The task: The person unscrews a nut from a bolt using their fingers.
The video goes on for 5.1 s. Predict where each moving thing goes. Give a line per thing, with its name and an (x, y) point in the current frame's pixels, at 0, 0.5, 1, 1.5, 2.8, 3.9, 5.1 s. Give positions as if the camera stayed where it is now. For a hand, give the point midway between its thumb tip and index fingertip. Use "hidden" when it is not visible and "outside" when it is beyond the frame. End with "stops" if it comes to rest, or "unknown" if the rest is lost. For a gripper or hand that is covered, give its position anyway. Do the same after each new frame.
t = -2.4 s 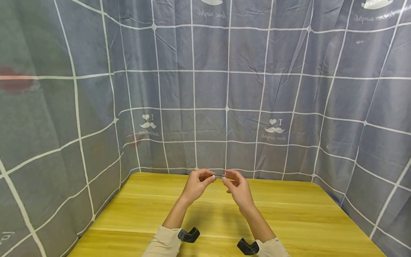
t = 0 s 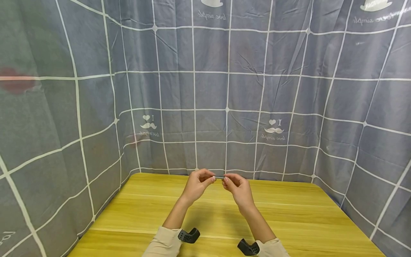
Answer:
small metal nut: (225, 178) (225, 178) (225, 178) (225, 179) (226, 179) (225, 179) (247, 186)
left hand: (213, 178) (213, 178) (213, 178) (213, 178) (214, 178) (214, 178) (207, 185)
right hand: (222, 178) (222, 179) (223, 179) (223, 179) (223, 178) (221, 180) (244, 187)

